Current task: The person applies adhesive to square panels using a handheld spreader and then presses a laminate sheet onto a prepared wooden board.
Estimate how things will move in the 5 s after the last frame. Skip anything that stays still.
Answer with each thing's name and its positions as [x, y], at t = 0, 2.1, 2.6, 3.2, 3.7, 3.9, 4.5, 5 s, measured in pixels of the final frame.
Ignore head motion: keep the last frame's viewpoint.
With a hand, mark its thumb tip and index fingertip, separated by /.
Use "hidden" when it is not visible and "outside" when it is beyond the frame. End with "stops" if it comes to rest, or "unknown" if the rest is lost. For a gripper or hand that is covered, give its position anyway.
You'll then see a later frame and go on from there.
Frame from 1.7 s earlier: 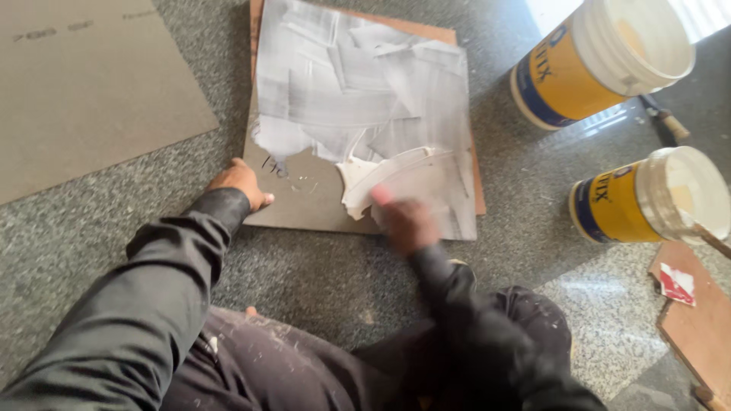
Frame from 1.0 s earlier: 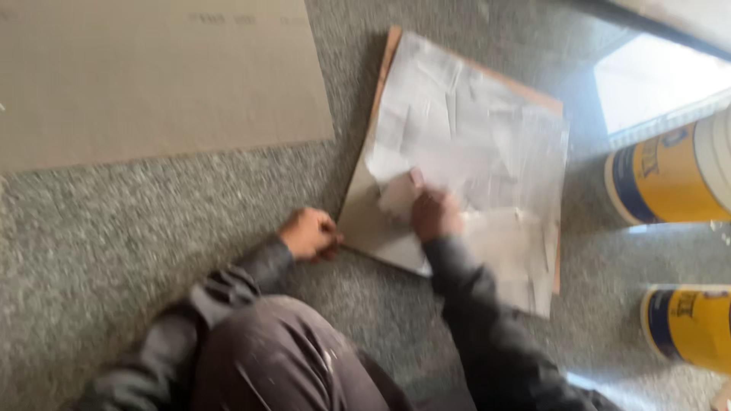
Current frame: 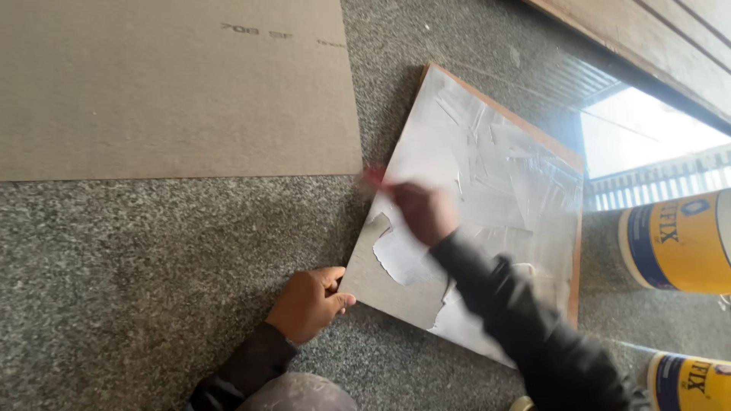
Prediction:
square grey laminate sheet coated with glue: [474, 217] [420, 233] [397, 225] [392, 224] [422, 218] [424, 226] [446, 227] [472, 215]
red plastic spreader: [376, 180] [533, 161] [531, 173] [528, 179] [488, 321] [474, 280] [363, 225] [425, 207]
left hand: [352, 299]/[350, 278] [270, 334]/[257, 281] [254, 328]/[250, 276] [249, 338]/[249, 282] [287, 318]/[269, 271] [292, 317]/[270, 268] [305, 314]/[293, 267] [322, 281]/[330, 263]
right hand: [405, 190]/[401, 182] [533, 171]/[519, 167] [548, 194]/[537, 192] [543, 199]/[536, 199] [488, 383]/[480, 351] [493, 282]/[483, 258] [391, 246]/[381, 232] [427, 235]/[420, 227]

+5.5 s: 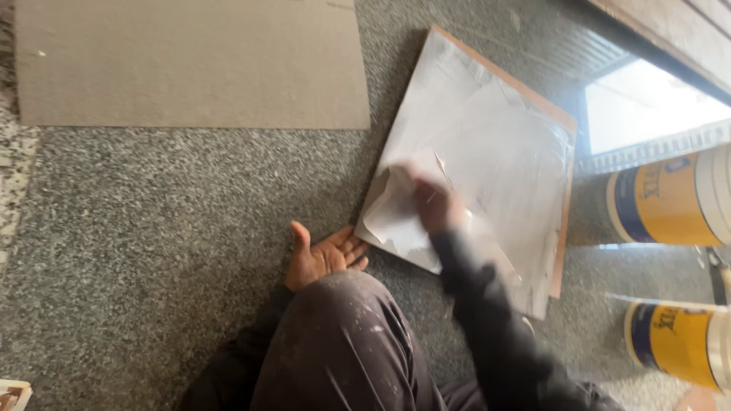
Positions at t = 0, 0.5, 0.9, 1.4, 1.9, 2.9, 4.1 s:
square grey laminate sheet coated with glue: [474, 171] [472, 168] [472, 167] [468, 167] [471, 168] [509, 164] [507, 168]
red plastic spreader: [409, 174] [357, 187] [387, 201] [377, 261] [507, 217] [522, 176] [463, 217]
left hand: [290, 223]/[358, 226] [281, 221]/[361, 223] [282, 215]/[363, 219] [297, 217]/[354, 216] [365, 229]/[356, 196] [413, 161]/[403, 146] [416, 123]/[423, 146]
right hand: [418, 190]/[417, 189] [400, 187]/[385, 174] [411, 210]/[406, 203] [415, 258]/[407, 250] [503, 235]/[501, 228] [518, 188]/[514, 174] [466, 247]/[464, 239]

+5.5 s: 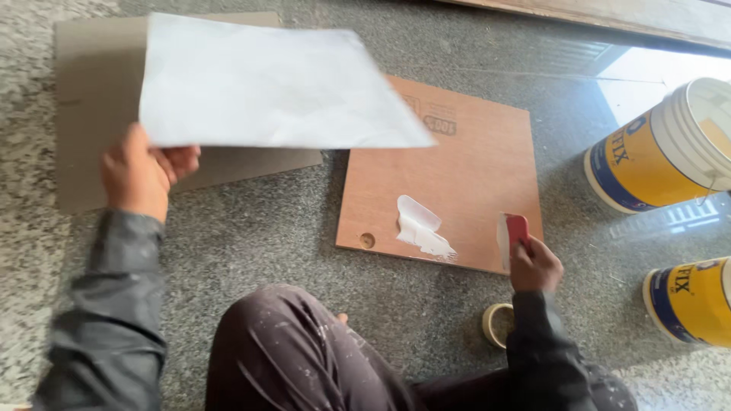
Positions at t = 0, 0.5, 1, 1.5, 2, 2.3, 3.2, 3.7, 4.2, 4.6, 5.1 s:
square grey laminate sheet coated with glue: [268, 86] [189, 128] stops
red plastic spreader: [515, 235] [492, 246] [557, 206] [413, 241] [478, 185] [487, 201] stops
wooden glue stick: hidden hidden hidden hidden hidden hidden outside outside outside [613, 218] [442, 227]
left hand: [138, 125]/[169, 122] [107, 237]/[144, 224] [136, 262]/[145, 258] unknown
right hand: [522, 243]/[526, 235] [497, 259]/[490, 240] [579, 213]/[567, 199] [434, 239]/[432, 238] [486, 197]/[493, 200] [515, 230]/[533, 228] outside [712, 395]/[703, 389] [708, 385]/[707, 381] [585, 301]/[587, 288] [444, 304]/[448, 282]

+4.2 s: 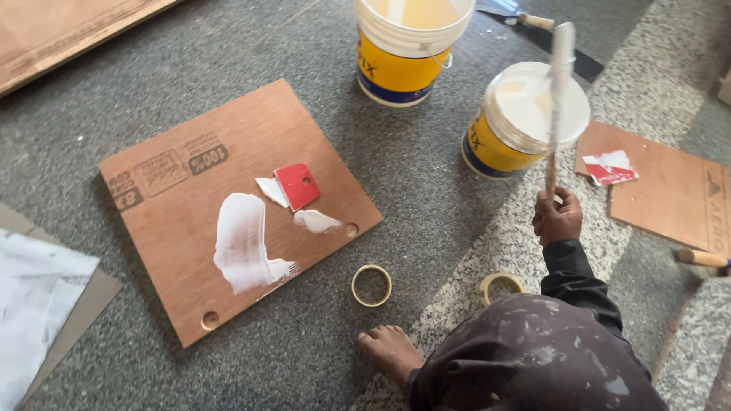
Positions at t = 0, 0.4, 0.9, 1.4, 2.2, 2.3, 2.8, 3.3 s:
wooden glue stick: [556, 120] [380, 136] [285, 234] [285, 236] [288, 256] [297, 264] [406, 213] hidden
roll of masking tape: [371, 285] [371, 285] [371, 285] [371, 285] [371, 285] [371, 285] [436, 325] [342, 334]
left hand: [357, 343]/[337, 328] outside outside outside [245, 392]/[219, 390] [309, 354]/[293, 355] [420, 336]/[398, 293] [403, 392]/[426, 367]
right hand: [547, 190]/[547, 186] [413, 214]/[408, 201] [338, 288]/[330, 266] [343, 277]/[334, 267] [344, 274]/[363, 284] [359, 280]/[377, 291] [457, 275]/[452, 301] [456, 145]/[454, 142]

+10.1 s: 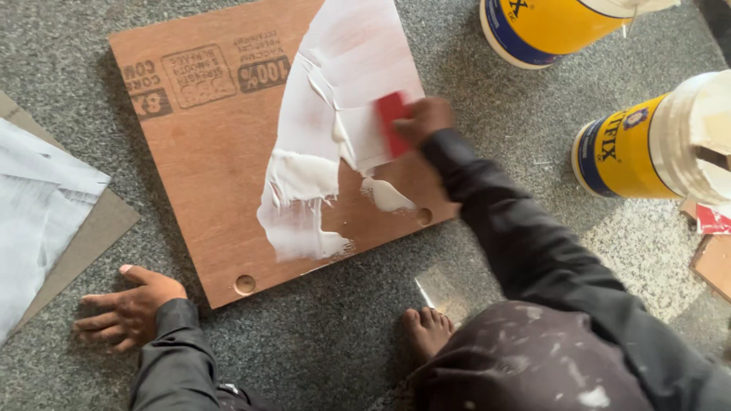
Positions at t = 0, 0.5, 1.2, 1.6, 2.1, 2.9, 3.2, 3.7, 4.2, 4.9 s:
red plastic spreader: [393, 123] [462, 150] [417, 123] [356, 243] [391, 176] [419, 140] [432, 179] [393, 138] [385, 125] [382, 150]
left hand: [122, 267]/[77, 305] [126, 260]/[77, 299] outside/[115, 398] outside [186, 404]/[149, 393] [178, 392]/[143, 381] [147, 356]/[79, 371] [167, 351]/[57, 361] [167, 347]/[58, 358] [168, 343]/[69, 353]
right hand: [393, 124]/[400, 122] [449, 152]/[458, 155] [432, 127]/[424, 85] [385, 227]/[375, 229] [413, 196]/[417, 200] [440, 149]/[430, 151] [466, 175]/[451, 180] [415, 150]/[413, 148] [411, 137]/[400, 137] [404, 180]/[397, 175]

